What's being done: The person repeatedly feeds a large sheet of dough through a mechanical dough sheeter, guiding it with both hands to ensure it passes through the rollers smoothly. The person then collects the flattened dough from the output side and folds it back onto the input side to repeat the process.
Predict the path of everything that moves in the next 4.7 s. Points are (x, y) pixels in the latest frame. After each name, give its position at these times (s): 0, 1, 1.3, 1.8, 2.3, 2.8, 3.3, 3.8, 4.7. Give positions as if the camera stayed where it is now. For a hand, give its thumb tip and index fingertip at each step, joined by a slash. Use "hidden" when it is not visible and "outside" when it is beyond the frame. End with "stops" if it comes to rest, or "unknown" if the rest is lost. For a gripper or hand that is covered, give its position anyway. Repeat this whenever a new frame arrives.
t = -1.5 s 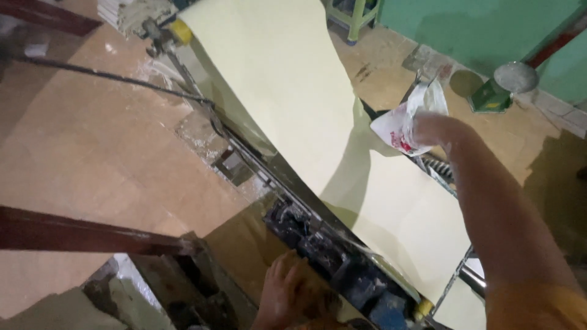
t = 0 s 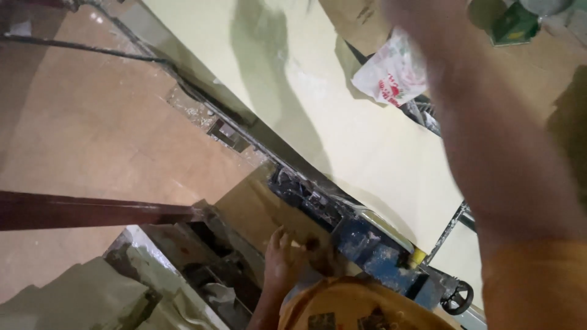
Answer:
long pale dough sheet: (326, 115) (264, 52) (277, 82) (279, 96) (283, 61) (290, 88) (290, 81) (321, 117) (360, 145)
left hand: (303, 247)/(295, 232) (245, 214)/(240, 198) (243, 202)/(242, 183) (274, 160)/(271, 143) (262, 87)/(265, 72) (298, 113)/(298, 96) (285, 112)/(287, 92) (316, 124)/(310, 101) (403, 207)/(405, 190)

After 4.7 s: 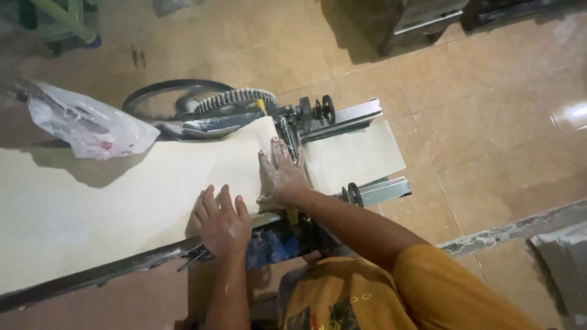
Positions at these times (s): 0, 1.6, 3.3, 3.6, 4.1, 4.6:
long pale dough sheet: (156, 197) (239, 182) (241, 204) (251, 187) (259, 168) (259, 171)
left hand: (237, 199)/(224, 188) (258, 177)/(230, 169) unknown
right hand: (256, 204)/(260, 154) (306, 170)/(309, 169) (373, 155)/(379, 155) (336, 155)/(346, 153) (373, 157)/(364, 159) (384, 142)/(388, 144)

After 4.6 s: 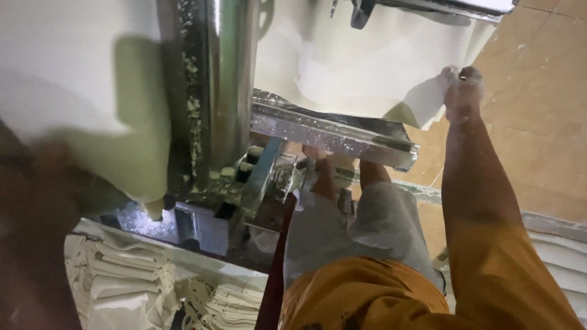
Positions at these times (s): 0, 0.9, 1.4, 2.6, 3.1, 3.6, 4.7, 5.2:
long pale dough sheet: (92, 92) outside hidden hidden hidden hidden hidden outside
left hand: (54, 142)/(25, 116) outside outside (88, 212)/(73, 199) (91, 212)/(86, 201) (90, 205)/(81, 190) (65, 171)/(58, 160) (66, 152)/(65, 136)
right hand: (448, 68)/(451, 75) (293, 103)/(309, 64) unknown

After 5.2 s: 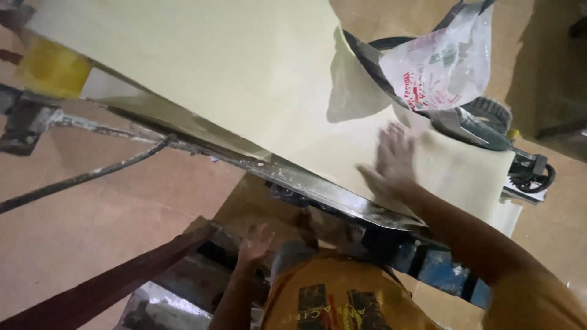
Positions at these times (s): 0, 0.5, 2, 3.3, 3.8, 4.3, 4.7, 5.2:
long pale dough sheet: (284, 105) (320, 105) (327, 110) (441, 177) (395, 187) (382, 194) (365, 189) (422, 189)
left hand: (274, 241)/(270, 229) (273, 275)/(275, 267) (286, 262)/(279, 253) (475, 210)/(480, 190) (473, 202)/(449, 192) (460, 204)/(446, 186) (457, 206)/(445, 189) (450, 213)/(440, 201)
right hand: (354, 170)/(378, 130) (226, 33)/outside (225, 50)/outside (501, 222)/(504, 210) (440, 204)/(435, 202) (416, 197)/(418, 193) (406, 200)/(405, 197) (502, 229)/(510, 234)

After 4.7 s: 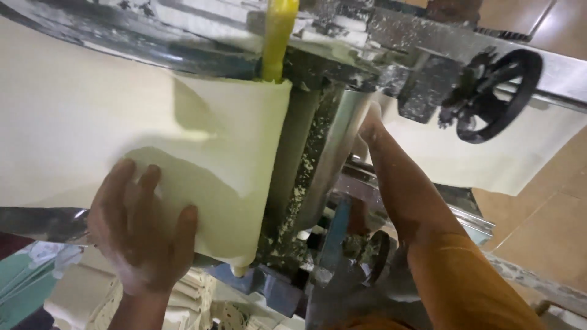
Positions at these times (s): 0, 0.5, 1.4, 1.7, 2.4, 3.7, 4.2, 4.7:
long pale dough sheet: (156, 138) (217, 145) (206, 141) (211, 153) (205, 139) outside outside outside
left hand: (185, 198)/(154, 169) (192, 204)/(164, 186) (198, 200)/(160, 162) (197, 201)/(164, 168) (204, 199)/(171, 188) (159, 234)/(129, 188) outside outside
right hand: (337, 112)/(338, 106) (489, 165)/(511, 171) (536, 156)/(546, 165) (479, 175)/(499, 170) (539, 176)/(537, 169) (519, 171)/(572, 155) outside outside

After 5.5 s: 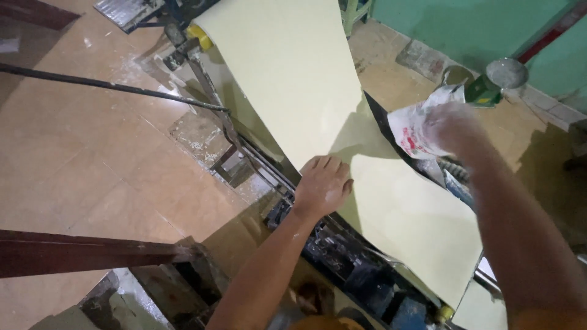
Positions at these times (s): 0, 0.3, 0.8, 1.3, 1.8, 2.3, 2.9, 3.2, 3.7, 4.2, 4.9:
long pale dough sheet: (335, 138) (332, 142) (316, 144) (309, 120) (294, 137) (288, 123) (333, 167) (351, 177) (371, 191) (371, 189) (425, 234)
left hand: (351, 181)/(344, 171) (351, 185)/(345, 180) (282, 251)/(279, 239) (260, 241)/(258, 228) (260, 218)/(260, 203) (266, 225)/(264, 210) (324, 243)/(322, 225) (415, 258)/(420, 236) (419, 253)/(411, 233) (416, 255)/(409, 238) (422, 244)/(424, 235)
right hand: (452, 140)/(447, 133) (426, 60)/(426, 62) (416, 238)/(444, 217) (269, 63)/(303, 46) (376, 216)/(398, 195) (279, 137)/(310, 108) (373, 204)/(390, 180) (416, 256)/(437, 236) (425, 268)/(445, 248) (437, 267)/(455, 248) (496, 323)/(484, 310)

